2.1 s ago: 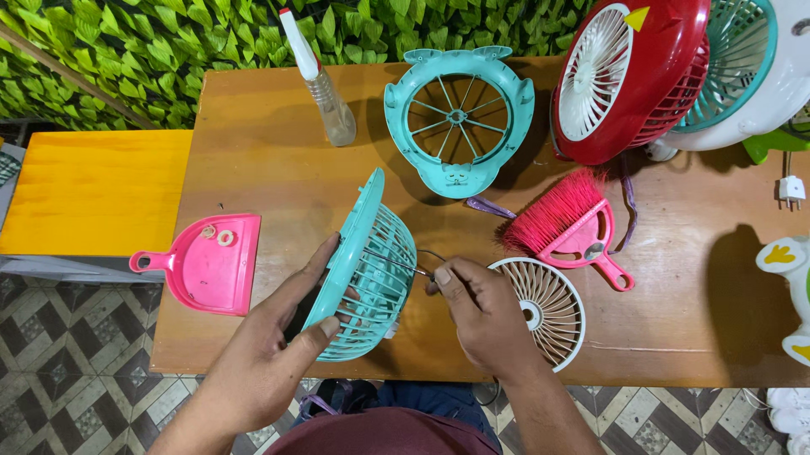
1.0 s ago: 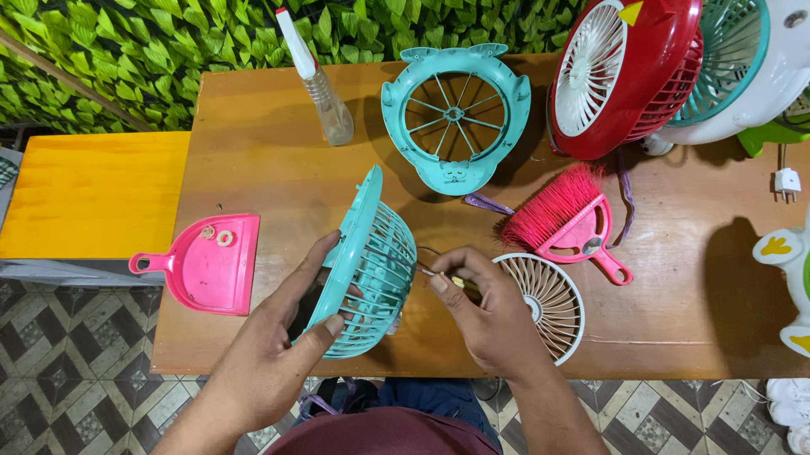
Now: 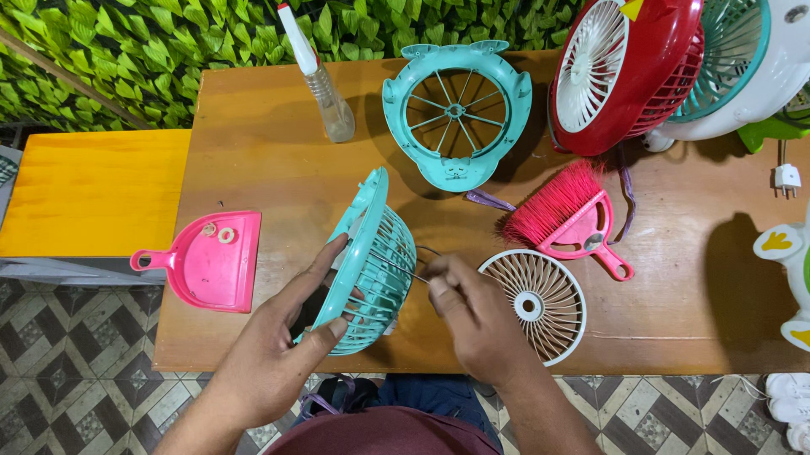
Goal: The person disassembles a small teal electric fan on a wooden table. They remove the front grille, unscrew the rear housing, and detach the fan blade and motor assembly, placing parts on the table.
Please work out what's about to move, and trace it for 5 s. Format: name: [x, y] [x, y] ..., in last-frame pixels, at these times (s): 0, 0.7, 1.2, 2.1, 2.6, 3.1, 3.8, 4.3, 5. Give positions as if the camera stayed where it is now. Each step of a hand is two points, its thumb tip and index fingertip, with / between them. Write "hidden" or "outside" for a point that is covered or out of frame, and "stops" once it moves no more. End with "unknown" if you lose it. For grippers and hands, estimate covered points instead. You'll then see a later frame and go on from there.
teal fan rear housing with blade and motor: [362, 268] [358, 266] [358, 267] [364, 262] [362, 270] [357, 256] [358, 244] [337, 259] [338, 272]
screwdriver with yellow and black handle: [424, 281] [428, 279] [421, 278] [434, 280] [449, 252] [446, 257] [432, 247] [417, 250] [507, 228]
left hand: [340, 328]/[341, 246] [335, 318]/[337, 243] [332, 319]/[335, 245] [357, 330]/[353, 244] [375, 342]/[358, 252] [416, 339]/[413, 260] [358, 309]/[341, 238] [356, 346]/[348, 274] [339, 383]/[372, 332]
right hand: [430, 287]/[434, 285] [435, 289]/[432, 292] [428, 286]/[420, 294] [446, 294]/[442, 291] [432, 262]/[416, 259] [438, 252]/[425, 245] [434, 262]/[435, 250] [424, 253]/[427, 255] [489, 223]/[505, 228]

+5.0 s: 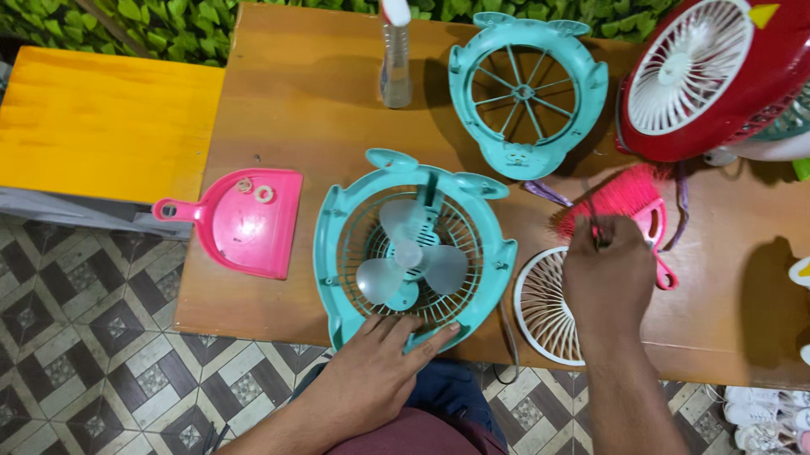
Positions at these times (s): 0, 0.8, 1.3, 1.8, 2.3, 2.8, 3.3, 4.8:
teal fan rear housing with blade and motor: [410, 255] [402, 254] [398, 258] [406, 259] [419, 261] [429, 261] [449, 262] [432, 263]
screwdriver with yellow and black handle: [596, 227] [206, 232] [357, 265] [527, 279] [533, 295] [525, 287] [502, 310] [514, 285]
left hand: [406, 372]/[450, 323] [393, 386]/[409, 338] [378, 381]/[388, 345] [406, 372]/[410, 323] [466, 339]/[494, 286] [465, 294]/[462, 248] [435, 257]/[431, 216] [414, 244]/[410, 204]
right hand: [579, 220]/[590, 227] [226, 251]/[235, 244] [339, 279]/[349, 275] [511, 288]/[500, 295] [506, 299]/[492, 303] [526, 303]/[497, 309] [505, 319]/[484, 305] [512, 297]/[508, 289]

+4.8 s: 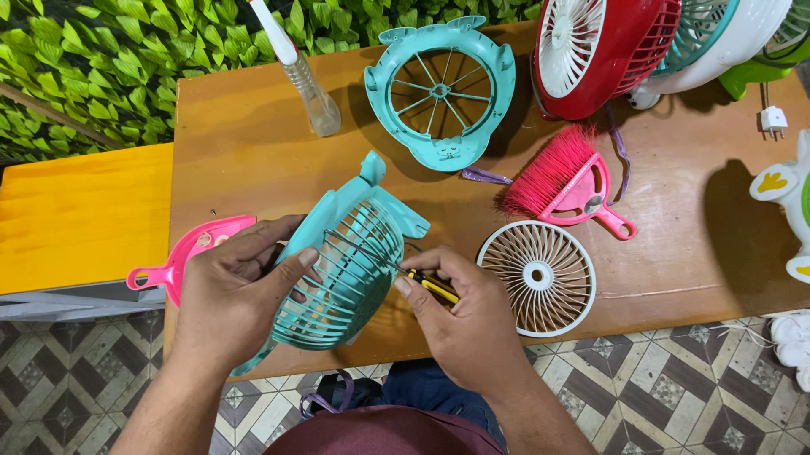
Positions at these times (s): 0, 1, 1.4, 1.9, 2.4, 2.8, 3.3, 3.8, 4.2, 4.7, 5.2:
teal fan rear housing with blade and motor: [337, 269] [340, 266] [348, 265] [346, 252] [364, 256] [369, 254] [361, 248] [347, 242] [341, 242] [346, 248] [348, 249]
screwdriver with yellow and black handle: [408, 273] [403, 269] [409, 268] [431, 271] [454, 246] [464, 245] [479, 256] [459, 267] [451, 281] [461, 283] [451, 287]
left hand: [310, 255]/[307, 220] [320, 256]/[316, 221] [327, 259]/[321, 221] [381, 258]/[371, 220] [449, 279]/[435, 244] [458, 297]/[452, 251] [431, 302]/[422, 265] [396, 318]/[390, 284] [377, 333]/[371, 300] [333, 364]/[329, 313] [316, 362]/[313, 311]
right hand: [404, 285]/[406, 278] [406, 274]/[399, 290] [419, 271]/[411, 285] [439, 270]/[432, 281] [454, 239]/[438, 244] [459, 244]/[445, 243] [481, 264]/[482, 257] [453, 281]/[452, 271] [449, 292]/[448, 281] [470, 306]/[468, 293] [452, 300]/[446, 276]

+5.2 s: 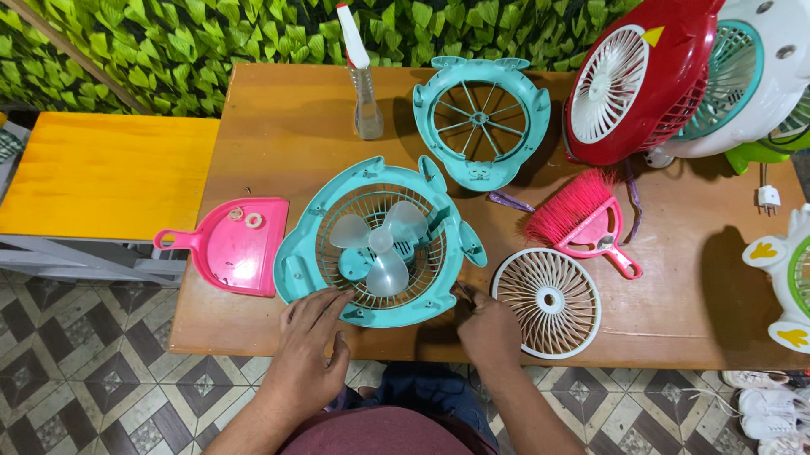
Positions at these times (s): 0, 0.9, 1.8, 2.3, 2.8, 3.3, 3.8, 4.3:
screwdriver with yellow and black handle: [466, 293] [480, 310] [188, 252] [184, 253] [201, 205] [217, 158] [209, 171] hidden
left hand: [342, 340]/[348, 291] [343, 334]/[348, 295] [200, 279]/[201, 280] [204, 284]/[206, 286] [203, 286]/[209, 291] stops
right hand: [465, 305]/[461, 283] [483, 321]/[490, 314] [214, 283]/[223, 271] [213, 278]/[217, 267] [206, 238]/[218, 233] [232, 183]/[246, 175] [248, 185]/[248, 181] [235, 236]/[240, 237]

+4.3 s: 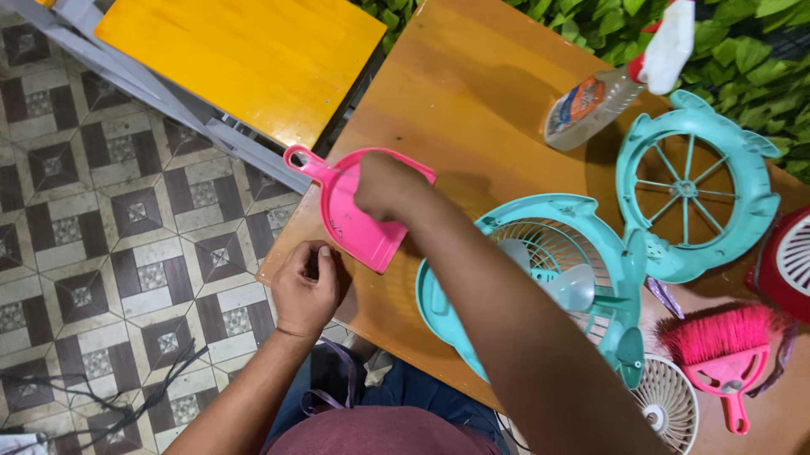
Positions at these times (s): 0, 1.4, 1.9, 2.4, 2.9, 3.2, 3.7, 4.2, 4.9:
teal fan rear housing with blade and motor: [534, 288] [537, 293] [537, 293] [526, 288] [512, 283] [522, 286] [519, 282] [526, 295] [520, 296]
screwdriver with yellow and black handle: hidden [654, 374] [684, 414] [713, 409] [633, 348] [631, 377] hidden hidden hidden
left hand: [326, 248]/[327, 249] [493, 317]/[503, 296] [571, 329]/[571, 285] [564, 332]/[566, 282] [535, 320]/[550, 284] [541, 316]/[567, 283] [508, 323]/[535, 264] [486, 297]/[489, 217] [470, 283]/[476, 218]
right hand: [374, 196]/[376, 199] [635, 363]/[620, 350] [662, 385]/[649, 383] [691, 390]/[680, 385] [624, 374]/[625, 363] [672, 391]/[684, 377] [547, 319]/[553, 288] [530, 319]/[540, 306] [543, 322]/[545, 316]

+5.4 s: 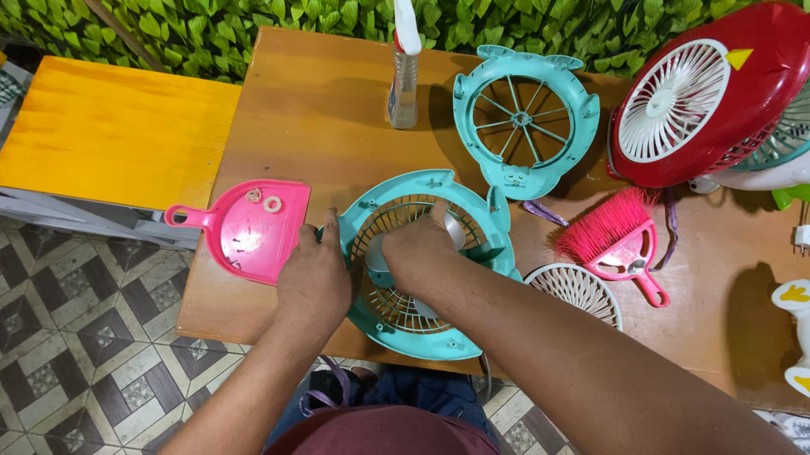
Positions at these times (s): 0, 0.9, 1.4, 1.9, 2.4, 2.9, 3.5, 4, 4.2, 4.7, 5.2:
teal fan rear housing with blade and motor: [420, 264] [409, 262] [408, 256] [410, 259] [416, 262] [416, 264] [418, 266] [426, 268] [431, 268] [446, 266] [442, 263]
left hand: [350, 267]/[324, 210] [387, 281]/[389, 254] [368, 277]/[368, 273] [374, 273]/[378, 270] [378, 279]/[384, 271] [381, 273]/[385, 271] [381, 273]/[384, 272] [396, 283]/[401, 273] [386, 277]/[413, 247] [436, 295]/[450, 236] [445, 290]/[440, 251]
right hand: [415, 277]/[414, 269] [410, 264]/[418, 248] [410, 273]/[432, 266] [415, 274]/[437, 269] [413, 272]/[433, 267] [411, 274]/[430, 266] [419, 275]/[443, 269] [421, 265]/[443, 267] [463, 266]/[451, 255] [484, 273]/[474, 265] [483, 283]/[500, 259]

